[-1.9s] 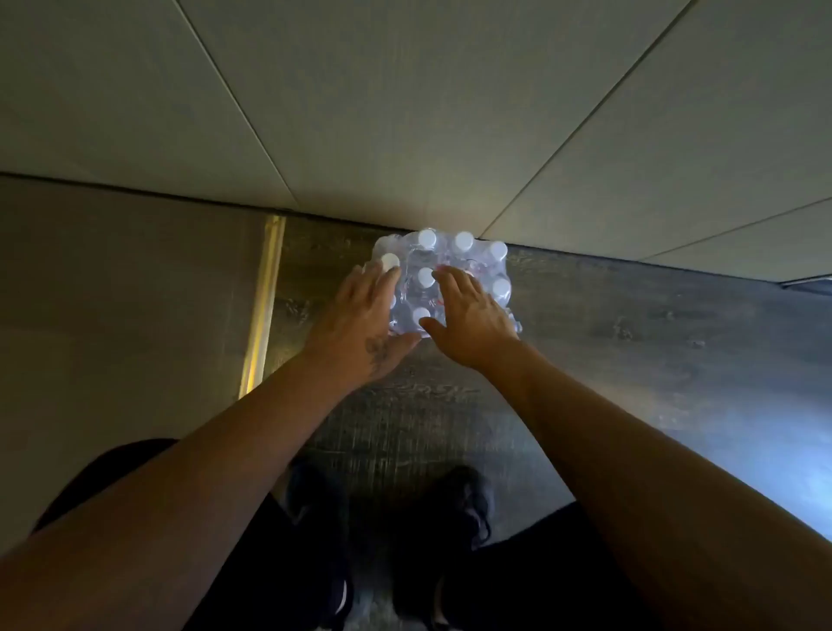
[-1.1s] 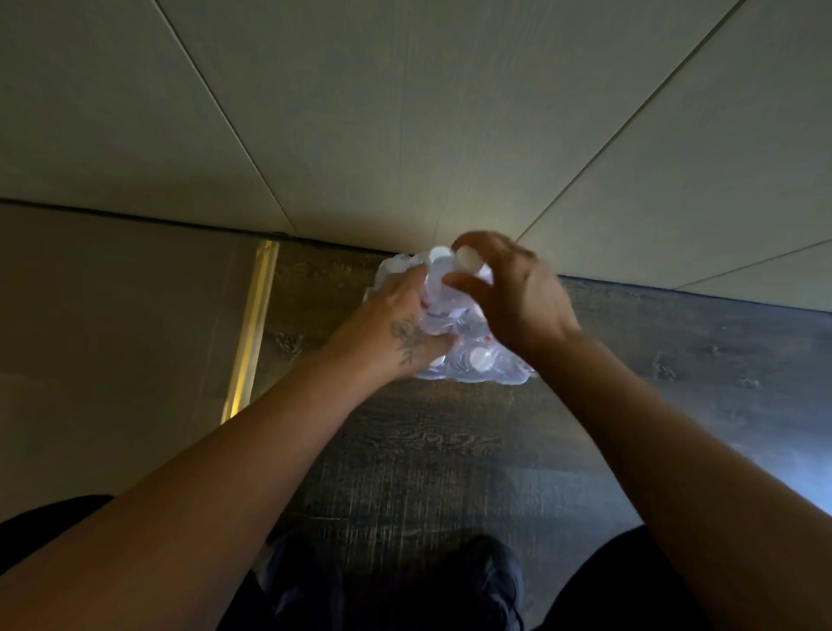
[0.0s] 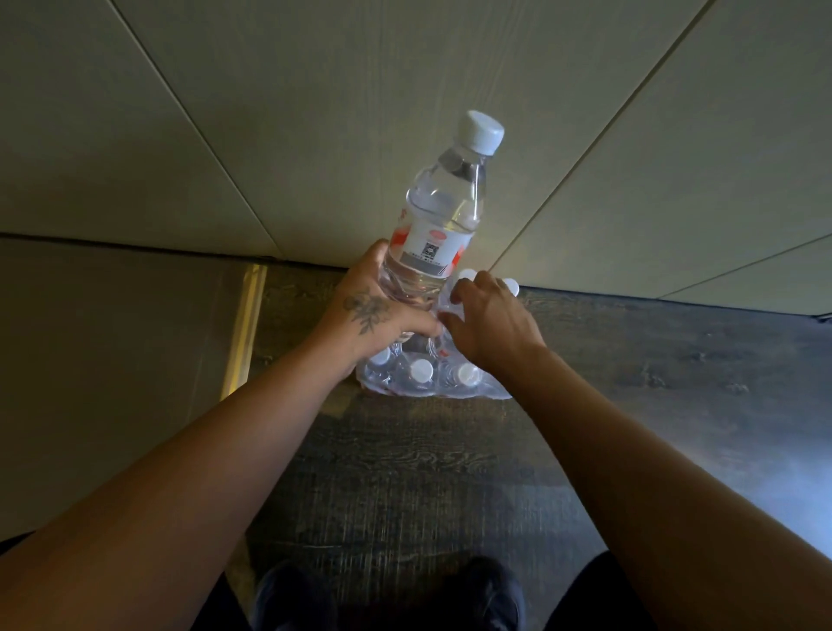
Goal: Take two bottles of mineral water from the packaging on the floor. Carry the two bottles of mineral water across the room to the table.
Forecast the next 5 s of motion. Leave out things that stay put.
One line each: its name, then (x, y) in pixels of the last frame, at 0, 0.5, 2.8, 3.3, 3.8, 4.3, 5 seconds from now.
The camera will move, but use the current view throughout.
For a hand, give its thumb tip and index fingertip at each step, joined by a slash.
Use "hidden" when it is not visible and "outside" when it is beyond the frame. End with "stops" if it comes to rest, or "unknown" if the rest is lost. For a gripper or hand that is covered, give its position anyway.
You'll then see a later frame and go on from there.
clear water bottle with red and white label: (433, 237) (423, 225) (403, 184) (367, 207) hidden hidden hidden
clear water bottle with red and white label: hidden (455, 334) (485, 226) (494, 239) hidden hidden hidden
left hand: (441, 336)/(415, 263) (442, 327)/(407, 248) (441, 300)/(407, 237) (420, 328)/(390, 271) unknown
right hand: (443, 314)/(457, 299) (451, 318)/(472, 297) (429, 277)/(470, 228) (450, 298)/(470, 262) unknown

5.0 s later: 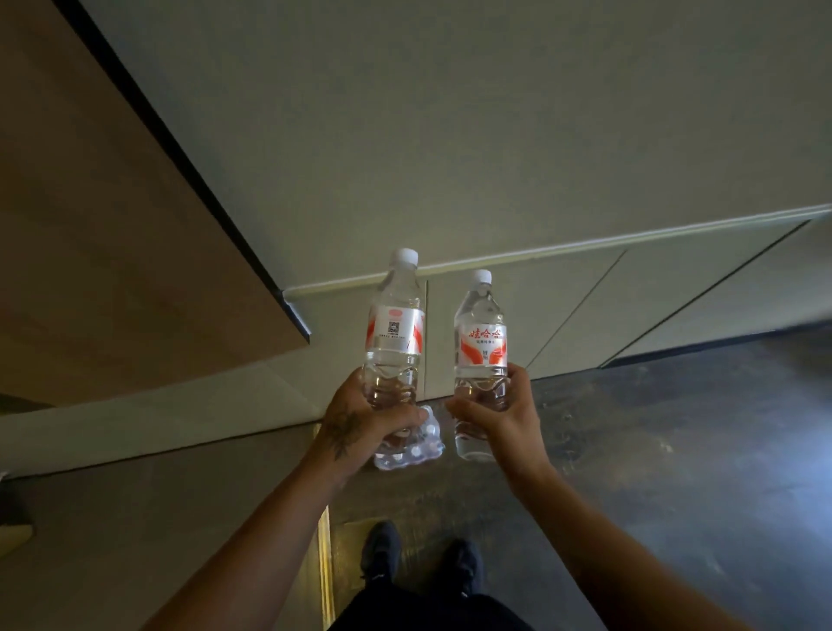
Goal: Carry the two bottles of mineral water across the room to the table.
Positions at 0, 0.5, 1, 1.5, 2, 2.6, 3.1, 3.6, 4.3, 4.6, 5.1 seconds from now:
clear water bottle with red and white label: (394, 349) (573, 398) outside outside outside outside outside outside outside outside outside
clear water bottle with red and white label: (481, 363) (658, 495) outside outside outside outside outside outside outside outside outside
left hand: (427, 419)/(407, 382) (566, 475)/(558, 429) outside outside outside outside outside outside outside outside outside
right hand: (452, 407)/(482, 368) (601, 502)/(654, 491) outside outside outside outside outside outside outside outside outside

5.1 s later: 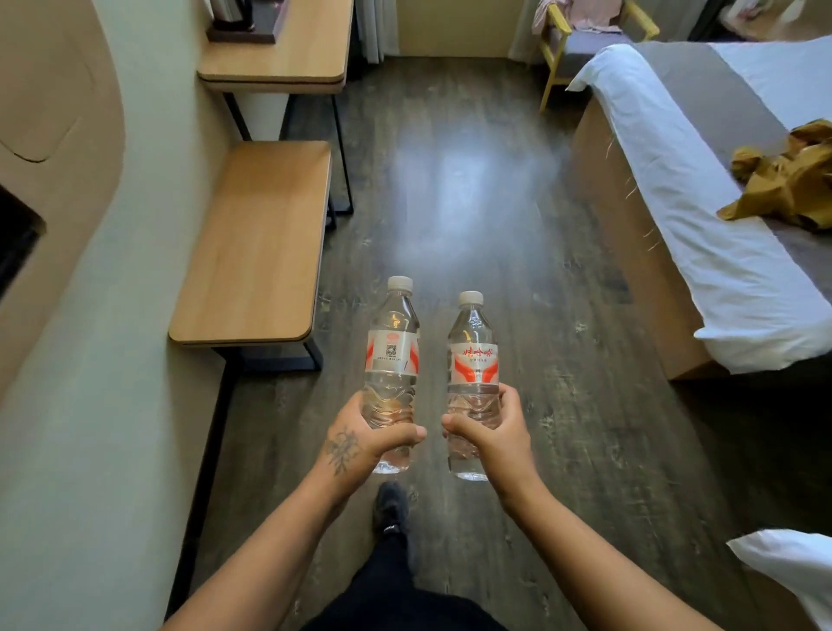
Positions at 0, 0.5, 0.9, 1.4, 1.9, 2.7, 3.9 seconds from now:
clear water bottle with red and white label: (391, 372) (381, 231) (406, 165) (419, 90) (402, 37) outside outside
clear water bottle with red and white label: (473, 383) (451, 244) (463, 167) (469, 103) (439, 48) outside outside
left hand: (426, 434)/(404, 393) (404, 265)/(390, 258) (429, 190)/(417, 191) (441, 108)/(428, 118) (416, 51)/(412, 58) outside/(416, 4) outside
right hand: (444, 422)/(473, 387) (426, 266)/(453, 256) (444, 181)/(462, 181) (454, 111)/(468, 116) (424, 53)/(441, 62) outside outside

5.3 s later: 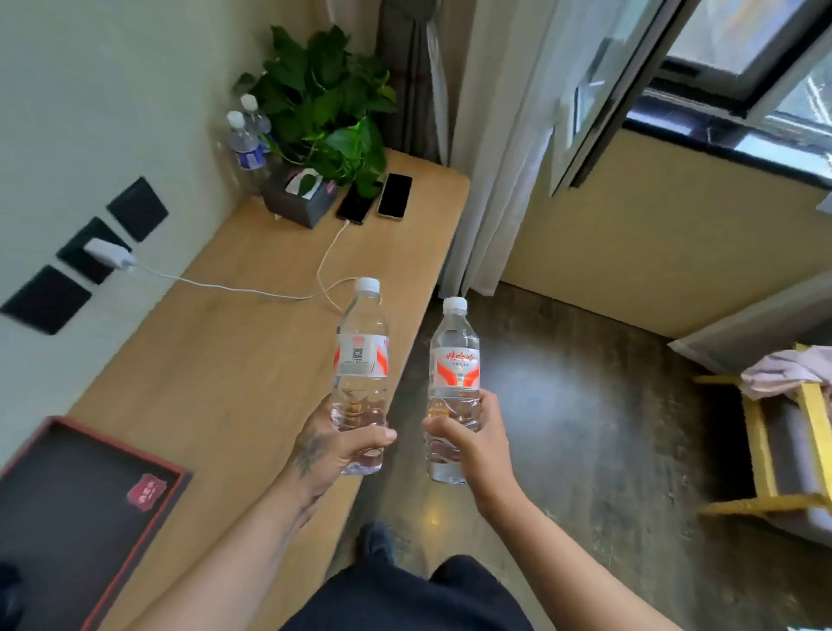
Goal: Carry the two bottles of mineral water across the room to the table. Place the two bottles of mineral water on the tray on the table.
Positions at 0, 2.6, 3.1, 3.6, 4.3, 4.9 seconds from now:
clear water bottle with red and white label: (360, 375) hidden outside outside outside outside
clear water bottle with red and white label: (454, 386) (14, 438) (12, 427) (13, 432) outside outside
right hand: (425, 423)/(452, 392) (18, 478)/outside (26, 463)/outside (23, 468)/outside outside outside

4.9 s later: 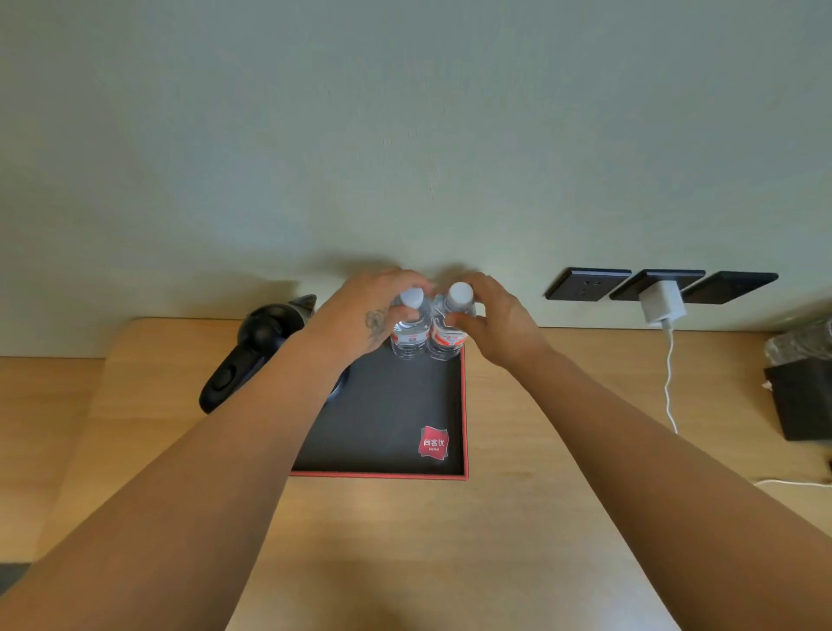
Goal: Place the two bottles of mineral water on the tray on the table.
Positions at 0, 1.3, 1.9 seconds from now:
left hand: (405, 310)/(421, 288) (432, 307)/(416, 299) (409, 370)/(370, 327)
right hand: (454, 318)/(462, 295) (445, 317)/(454, 292) (438, 354)/(467, 337)

